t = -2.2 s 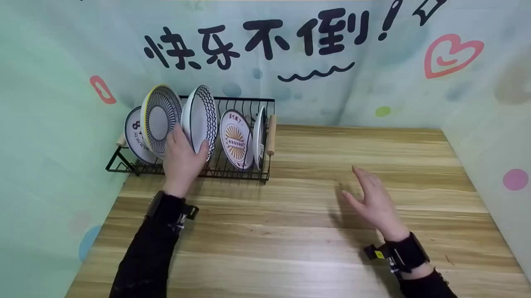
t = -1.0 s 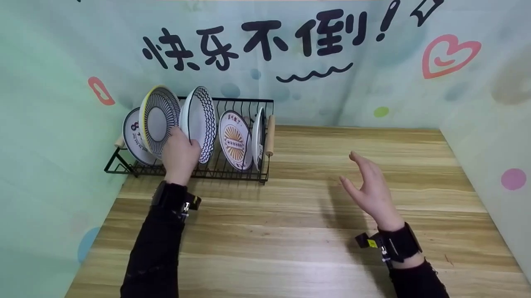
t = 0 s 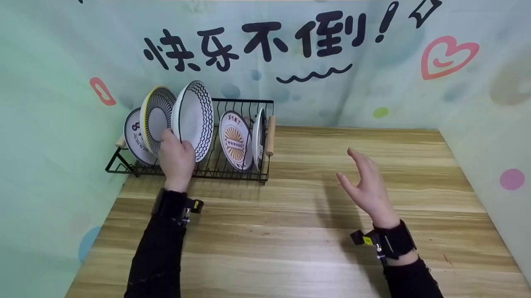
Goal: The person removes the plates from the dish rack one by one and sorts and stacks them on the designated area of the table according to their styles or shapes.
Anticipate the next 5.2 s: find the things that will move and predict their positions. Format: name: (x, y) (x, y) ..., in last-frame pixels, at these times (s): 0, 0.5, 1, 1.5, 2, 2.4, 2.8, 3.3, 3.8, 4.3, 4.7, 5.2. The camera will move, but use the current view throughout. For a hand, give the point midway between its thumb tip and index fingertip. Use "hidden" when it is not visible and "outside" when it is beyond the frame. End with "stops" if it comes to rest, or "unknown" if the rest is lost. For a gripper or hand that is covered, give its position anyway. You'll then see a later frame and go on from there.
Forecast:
white plate with black wavy rim pattern: (193, 120) (187, 109) (191, 104) (203, 108) (231, 121) (252, 133) (264, 141) (276, 150) (289, 159) (297, 167) (299, 169) (299, 171)
left hand: (177, 131) (170, 126) (169, 123) (180, 127) (204, 132) (224, 139) (235, 145) (246, 153) (257, 158) (265, 162) stops
right hand: (343, 156) (340, 153) (340, 151) (340, 149) (343, 149) (342, 149) (339, 150) (331, 153) (328, 156) (329, 159) (332, 164) (333, 164)

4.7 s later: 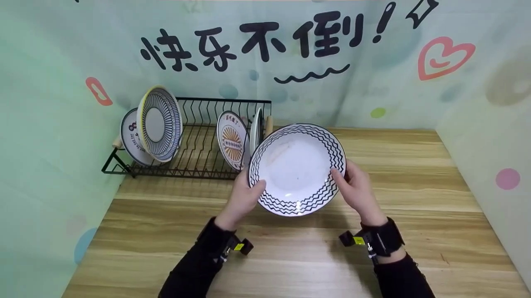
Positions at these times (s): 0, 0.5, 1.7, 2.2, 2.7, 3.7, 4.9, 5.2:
white plate with black wavy rim pattern: (297, 170) (297, 171) (309, 180) (317, 175) (331, 178) (363, 176) (389, 171) (391, 171)
left hand: (264, 165) (265, 165) (272, 170) (255, 161) (230, 162) (202, 166) (164, 159) (161, 159)
right hand: (330, 164) (330, 164) (341, 162) (352, 162) (363, 166) (395, 171) (418, 177) (420, 179)

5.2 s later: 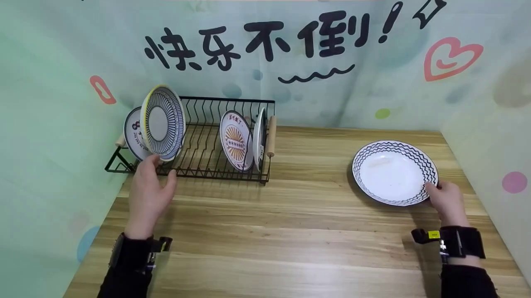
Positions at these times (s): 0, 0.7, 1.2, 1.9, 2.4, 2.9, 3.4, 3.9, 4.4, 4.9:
left hand: (164, 158) (159, 154) (155, 147) (146, 134) (146, 127) (143, 124) (143, 123) (146, 121) (146, 120) (144, 124)
right hand: (425, 182) (424, 184) (424, 183) (442, 173) (440, 170) (431, 167) (424, 165) (413, 165) (402, 166) (395, 166)

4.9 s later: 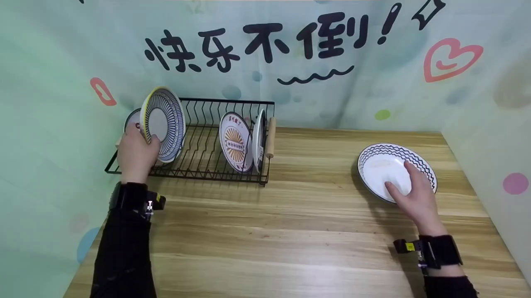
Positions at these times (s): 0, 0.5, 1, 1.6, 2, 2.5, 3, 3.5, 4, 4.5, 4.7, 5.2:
yellow-rimmed plate with blue radial stripes: (163, 125) (163, 125) (163, 124) (162, 124) (162, 125) (157, 126) (152, 120) (146, 109) (151, 105) (159, 105) (163, 105) (173, 108)
left hand: (144, 125) (146, 130) (147, 136) (146, 136) (146, 135) (139, 138) (132, 134) (126, 127) (130, 125) (139, 126) (143, 127) (154, 127)
right hand: (395, 167) (387, 168) (383, 168) (379, 169) (372, 168) (368, 167) (362, 166) (359, 165) (357, 164) (356, 163) (354, 162) (351, 162)

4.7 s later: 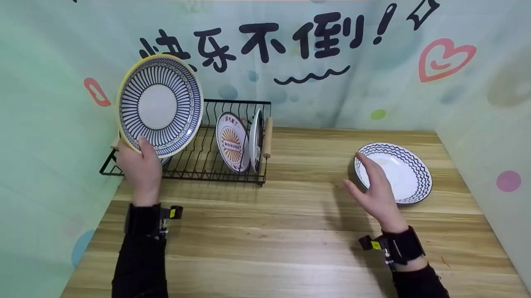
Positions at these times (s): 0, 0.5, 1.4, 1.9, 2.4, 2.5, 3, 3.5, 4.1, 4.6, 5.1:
yellow-rimmed plate with blue radial stripes: (159, 106) (169, 108) (197, 115) (213, 119) (230, 126) (234, 127) (254, 136) (274, 148) (290, 161) (300, 170) (305, 176)
left hand: (139, 128) (150, 128) (176, 133) (190, 136) (205, 140) (208, 141) (227, 147) (244, 155) (258, 162) (268, 169) (272, 173)
right hand: (351, 161) (348, 161) (347, 155) (347, 156) (348, 157) (348, 157) (347, 157) (344, 158) (340, 161) (335, 161) (340, 167)

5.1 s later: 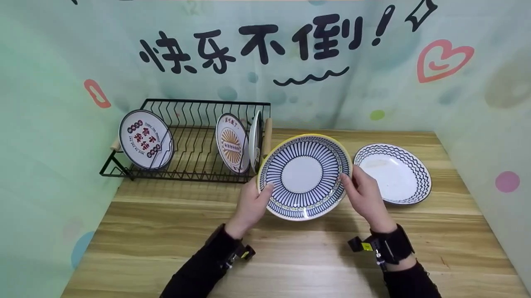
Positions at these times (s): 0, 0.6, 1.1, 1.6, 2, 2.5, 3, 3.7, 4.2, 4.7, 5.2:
yellow-rimmed plate with blue radial stripes: (304, 176) (305, 178) (308, 181) (316, 176) (332, 167) (344, 162) (355, 159) (370, 158) (379, 159) (387, 161) (390, 164)
left hand: (272, 173) (274, 173) (278, 177) (281, 175) (277, 173) (262, 163) (249, 155) (229, 148) (215, 143) (204, 140) (201, 141)
right hand: (340, 168) (340, 168) (345, 170) (355, 164) (370, 161) (380, 160) (390, 160) (403, 163) (414, 169) (419, 170) (423, 174)

